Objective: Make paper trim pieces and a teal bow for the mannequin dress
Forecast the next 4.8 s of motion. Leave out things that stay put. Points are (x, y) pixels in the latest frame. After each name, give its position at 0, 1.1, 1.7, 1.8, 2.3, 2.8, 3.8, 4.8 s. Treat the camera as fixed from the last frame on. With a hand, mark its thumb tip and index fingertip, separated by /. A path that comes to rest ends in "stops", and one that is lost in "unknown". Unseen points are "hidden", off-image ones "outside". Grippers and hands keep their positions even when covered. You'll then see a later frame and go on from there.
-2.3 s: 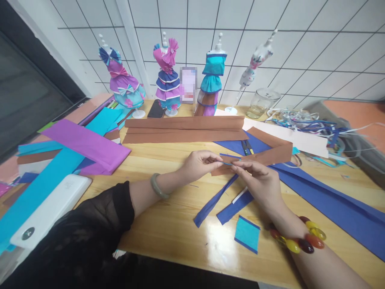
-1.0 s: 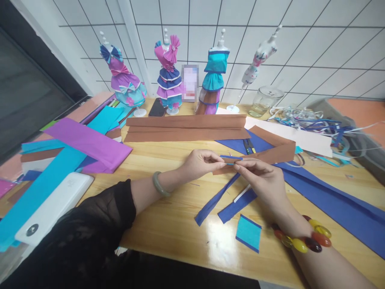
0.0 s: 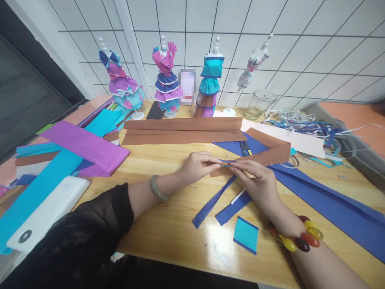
right hand: (234, 169)/(228, 166) (233, 169)/(231, 165) (235, 170)/(229, 166) (235, 170)/(229, 166) (231, 173)/(224, 168) (228, 173)/(222, 170) (232, 170)/(225, 167) (233, 167)/(231, 155)

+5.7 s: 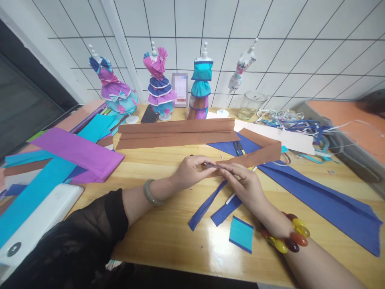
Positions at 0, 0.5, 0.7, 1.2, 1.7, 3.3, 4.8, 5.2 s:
small pleated teal paper with blue edges: (215, 165) (219, 169) (218, 168) (212, 159) (207, 152) (208, 154) (217, 162) (213, 158)
thin roll of double-sided tape: (282, 159) (282, 159) (282, 159) (282, 159) hidden (278, 154) (237, 154) (233, 161)
left hand: (216, 170)/(217, 166) (217, 171)/(218, 171) (217, 171)/(220, 170) (210, 161)/(210, 161) (207, 156)/(206, 155) (208, 157)/(207, 157) (213, 166)/(214, 165) (212, 161)/(212, 161)
right hand: (223, 172)/(216, 167) (221, 173)/(217, 167) (223, 172)/(217, 171) (247, 157)/(242, 151) (261, 153)/(259, 151) (275, 158)/(279, 148) (232, 167)/(229, 152) (228, 172)/(222, 160)

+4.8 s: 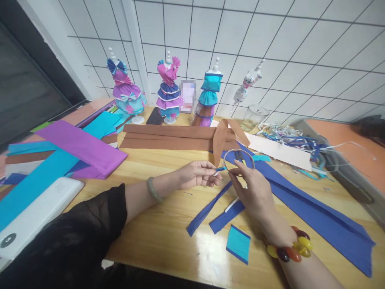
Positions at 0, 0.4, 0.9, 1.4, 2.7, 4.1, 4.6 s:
small pleated teal paper with blue edges: (219, 169) (216, 165) (220, 172) (215, 163) (225, 183) (225, 181) (220, 177)
thin roll of double-sided tape: (239, 163) (235, 170) (227, 178) (223, 174) (225, 179) (222, 182) (220, 183)
left hand: (216, 173)/(216, 172) (214, 168)/(214, 167) (218, 175)/(217, 175) (214, 165)/(212, 166) (221, 186)/(221, 183) (220, 182)/(219, 180) (218, 179)/(218, 177)
right hand: (233, 175)/(232, 161) (229, 180)/(224, 168) (220, 183)/(215, 183) (221, 180)/(223, 188) (221, 183)/(221, 185) (219, 186)/(217, 185) (217, 185)/(215, 182)

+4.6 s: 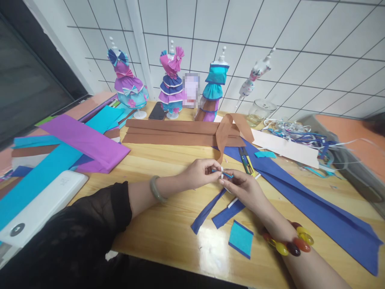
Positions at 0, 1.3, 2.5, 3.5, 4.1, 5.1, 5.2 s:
right hand: (221, 181)/(218, 178) (227, 170)/(225, 179) (224, 176)/(221, 179) (224, 179)/(221, 174) (225, 180)/(220, 180) (226, 176)/(224, 174) (225, 175)/(224, 174)

